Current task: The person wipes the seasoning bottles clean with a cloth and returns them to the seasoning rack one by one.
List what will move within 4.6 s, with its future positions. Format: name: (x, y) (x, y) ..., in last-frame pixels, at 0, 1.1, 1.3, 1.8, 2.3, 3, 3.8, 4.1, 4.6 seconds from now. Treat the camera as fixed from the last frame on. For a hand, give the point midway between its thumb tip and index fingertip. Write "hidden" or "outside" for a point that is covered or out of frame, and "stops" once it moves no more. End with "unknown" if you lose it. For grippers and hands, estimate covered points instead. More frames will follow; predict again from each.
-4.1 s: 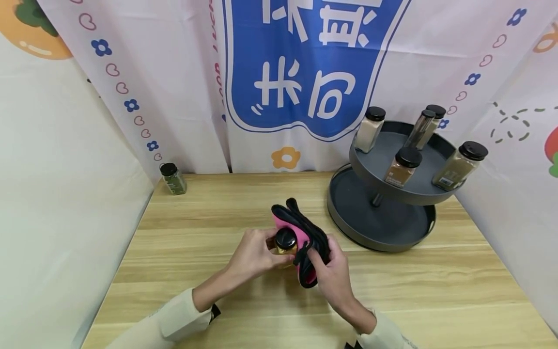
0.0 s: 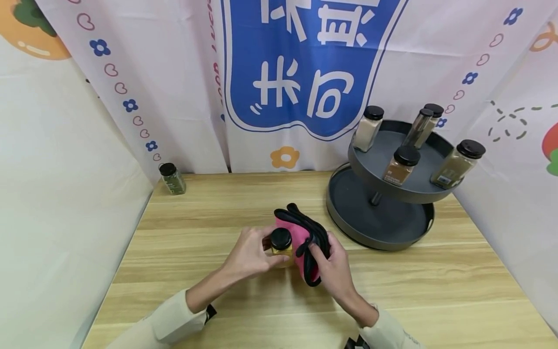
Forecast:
yellow seasoning bottle with black lid: (281, 243) (278, 258) (278, 258) (278, 258) (278, 256) (287, 253) (287, 248) (289, 243) (289, 239)
pink cloth with black trim: (303, 240) (314, 235) (314, 235) (314, 235) (315, 237) (312, 239) (309, 239) stops
left hand: (279, 250) (277, 262) (276, 262) (277, 251) (275, 257) (285, 258) (286, 254) (287, 249) (286, 247)
right hand: (302, 241) (316, 236) (316, 236) (316, 236) (316, 237) (313, 240) (310, 240) (305, 243) (306, 246)

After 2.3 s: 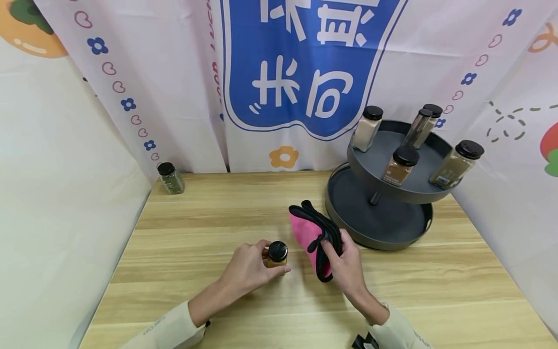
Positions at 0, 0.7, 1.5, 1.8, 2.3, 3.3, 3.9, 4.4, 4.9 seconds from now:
yellow seasoning bottle with black lid: (277, 256) (286, 253) (286, 248) (288, 243) (288, 239) (286, 241) (286, 242) stops
pink cloth with black trim: (314, 238) (311, 239) (308, 239) (307, 238) (306, 237) (305, 240) stops
left hand: (274, 257) (284, 258) (285, 254) (286, 249) stops
right hand: (315, 237) (312, 240) (309, 240) (304, 243) (305, 246) (303, 247) (298, 247) (298, 247) (304, 244)

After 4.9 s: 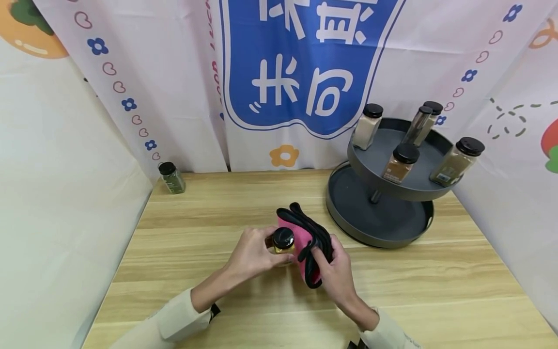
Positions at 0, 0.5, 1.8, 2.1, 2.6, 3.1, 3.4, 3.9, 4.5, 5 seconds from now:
yellow seasoning bottle with black lid: (283, 242) (279, 249) (275, 253) (277, 253) (279, 252) (278, 253) (277, 251) (281, 237) (284, 228) (284, 227)
pink cloth with black trim: (305, 240) (309, 237) (309, 238) (311, 240) (312, 240) (313, 239) (314, 238) (316, 233) (313, 229) (312, 229)
left hand: (283, 247) (277, 252) (277, 248) (276, 245) (277, 252) (271, 257) (272, 252) (277, 236) (274, 227) (273, 226)
right hand: (304, 243) (310, 238) (312, 239) (313, 240) (315, 242) (315, 241) (316, 240) (318, 237) (313, 233) (310, 231)

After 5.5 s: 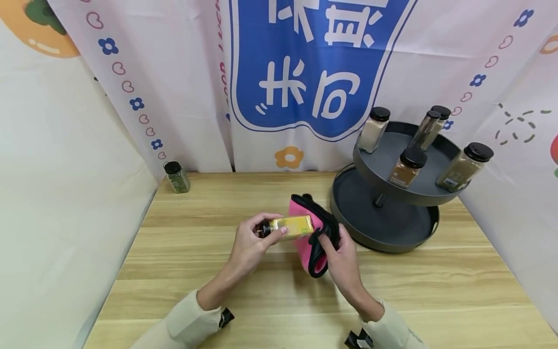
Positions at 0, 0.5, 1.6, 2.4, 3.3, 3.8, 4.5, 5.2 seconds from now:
yellow seasoning bottle with black lid: (288, 227) (287, 227) (283, 227) (276, 235) (287, 274) (287, 280) (287, 281) (283, 277)
pink cloth with black trim: (316, 234) (314, 234) (319, 221) (315, 220) (303, 184) (291, 194) (288, 208) (289, 210)
left hand: (278, 225) (278, 225) (275, 224) (271, 233) (281, 273) (282, 280) (284, 279) (281, 274)
right hand: (314, 230) (313, 231) (318, 226) (315, 215) (300, 181) (278, 200) (267, 224) (274, 219)

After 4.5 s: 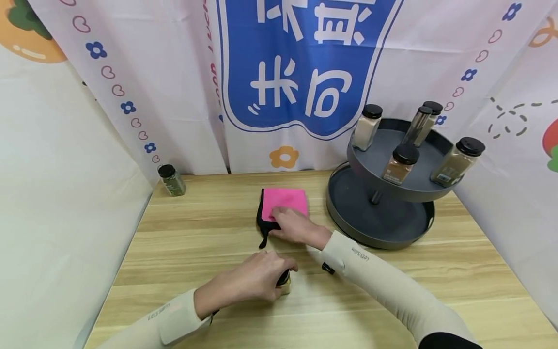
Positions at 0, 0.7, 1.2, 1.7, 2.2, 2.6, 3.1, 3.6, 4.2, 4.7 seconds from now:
yellow seasoning bottle with black lid: (283, 282) (280, 278) (279, 277) (280, 276) (280, 266) (285, 233) (309, 193) (334, 187) (344, 191) (343, 194)
left hand: (280, 280) (278, 275) (277, 282) (280, 280) (279, 272) (285, 241) (307, 202) (330, 192) (339, 196) (337, 199)
right hand: (263, 225) (269, 220) (297, 225) (340, 228) (359, 240) (363, 246) stops

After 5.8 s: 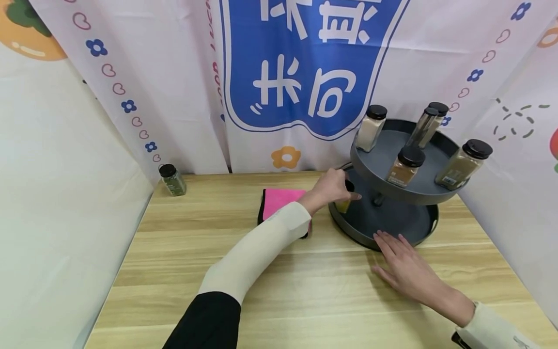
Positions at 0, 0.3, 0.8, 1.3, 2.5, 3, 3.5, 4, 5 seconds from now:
left hand: (346, 192) (345, 189) (344, 198) (347, 194) (259, 161) (180, 150) (155, 168) (165, 177) (170, 178)

